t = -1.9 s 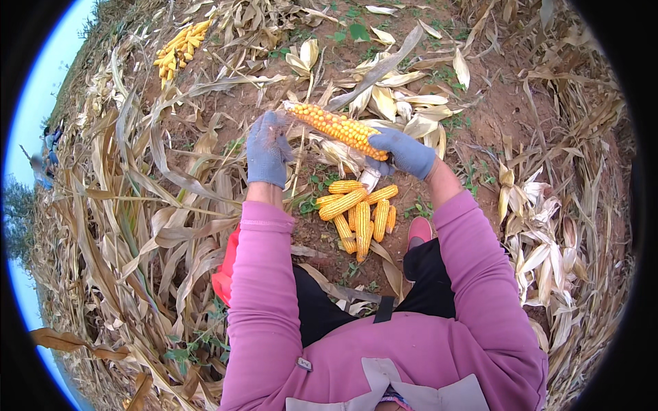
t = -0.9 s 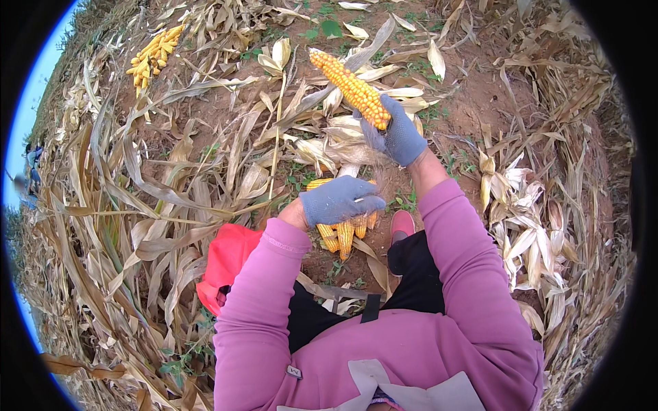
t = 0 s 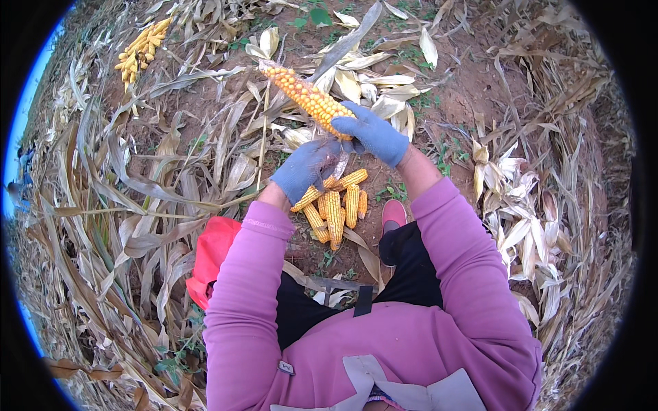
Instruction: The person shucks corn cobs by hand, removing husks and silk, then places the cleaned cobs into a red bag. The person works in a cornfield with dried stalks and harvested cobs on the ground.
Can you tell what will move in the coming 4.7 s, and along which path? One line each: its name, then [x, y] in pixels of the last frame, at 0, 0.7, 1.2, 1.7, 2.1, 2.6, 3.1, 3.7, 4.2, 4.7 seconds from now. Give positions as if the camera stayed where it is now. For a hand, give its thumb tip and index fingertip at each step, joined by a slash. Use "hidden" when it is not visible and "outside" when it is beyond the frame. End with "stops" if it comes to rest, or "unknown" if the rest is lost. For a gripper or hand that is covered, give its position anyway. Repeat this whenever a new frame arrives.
husked yellow corn cob: [309, 99] [318, 101] [295, 124] [316, 107] [321, 92] [308, 104] [311, 106] [303, 106] [325, 89] [363, 194]
tuft of brown corn silk: [327, 161] [256, 133] [276, 138] [238, 126] [220, 134] [272, 137] [261, 133] [300, 138] [206, 132] [209, 131]
left hand: [340, 151]/[343, 150] [248, 111]/[260, 120] [271, 109]/[286, 122] [230, 105]/[240, 116] [220, 115]/[224, 114] [286, 113]/[292, 118] [268, 105]/[274, 114] [307, 116]/[316, 134] [195, 114]/[205, 121] [202, 113]/[209, 117]
right hand: [333, 121]/[331, 118] [345, 125]/[344, 112] [326, 147]/[326, 112] [340, 127]/[345, 98] [366, 90]/[350, 108] [355, 95]/[338, 123] [348, 102]/[338, 118] [339, 108]/[334, 121] [361, 91]/[348, 103] [376, 200]/[375, 182]

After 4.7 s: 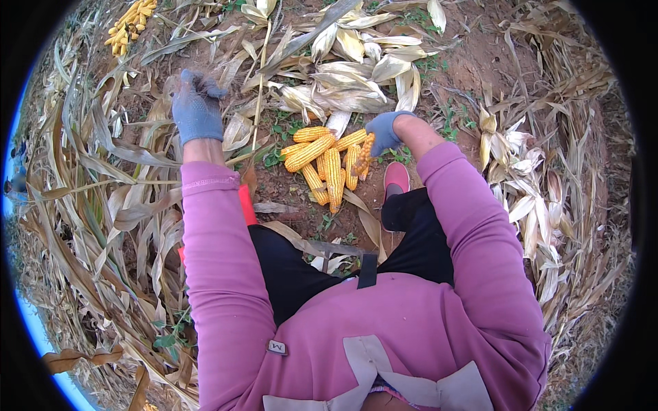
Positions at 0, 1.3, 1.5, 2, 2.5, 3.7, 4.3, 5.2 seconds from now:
husked yellow corn cob: [364, 154] [353, 180] stops
tuft of brown corn silk: [195, 88] [318, 78] [342, 77] [315, 90] [340, 63] [328, 71] [236, 85] [214, 128]
left hand: [188, 70]/[196, 74] [306, 64]/[332, 71] [256, 56]/[295, 61] [240, 58]/[294, 50] [280, 64]/[293, 73] [338, 83]/[326, 80] [230, 81]/[229, 82] [195, 107]/[202, 115]
right hand: [378, 160]/[376, 142] [328, 83]/[334, 79] [356, 67]/[358, 71] [310, 107]/[305, 86] [346, 61]/[338, 61] [330, 81]/[335, 73] [365, 59]/[367, 40] [355, 65]/[353, 55]

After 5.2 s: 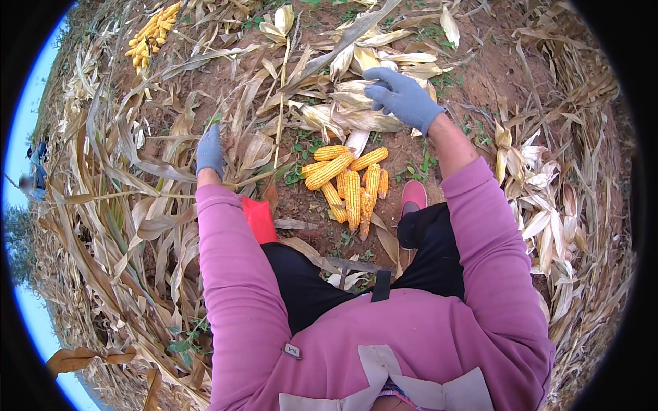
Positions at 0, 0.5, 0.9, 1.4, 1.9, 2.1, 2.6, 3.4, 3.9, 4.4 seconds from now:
tuft of brown corn silk: [235, 147] [227, 164] [229, 169] hidden hidden hidden hidden hidden hidden hidden
left hand: [216, 127]/[222, 134] [221, 147]/[211, 138] [217, 152]/[201, 140] [205, 138]/[203, 140] [300, 106]/[304, 98] [358, 128]/[353, 107] [325, 96]/[334, 109] [318, 96]/[315, 95] [206, 135]/[218, 148] [222, 133]/[205, 136]
right hand: [369, 89]/[367, 78] [365, 94]/[361, 81] [362, 96]/[359, 84] [362, 88]/[355, 82] [386, 49]/[351, 64] [388, 49]/[340, 66] [387, 48]/[346, 60] [387, 51]/[337, 64] [398, 46]/[359, 53] [384, 52]/[353, 59]

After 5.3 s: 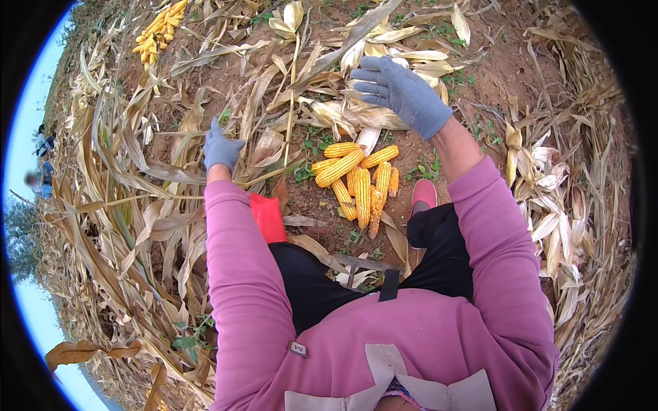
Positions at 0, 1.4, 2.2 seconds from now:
left hand: [229, 134]/[219, 123] [201, 112]/[230, 114] [254, 102]/[256, 99]
right hand: [385, 58]/[362, 63] [368, 76]/[355, 78] [409, 51]/[404, 50]

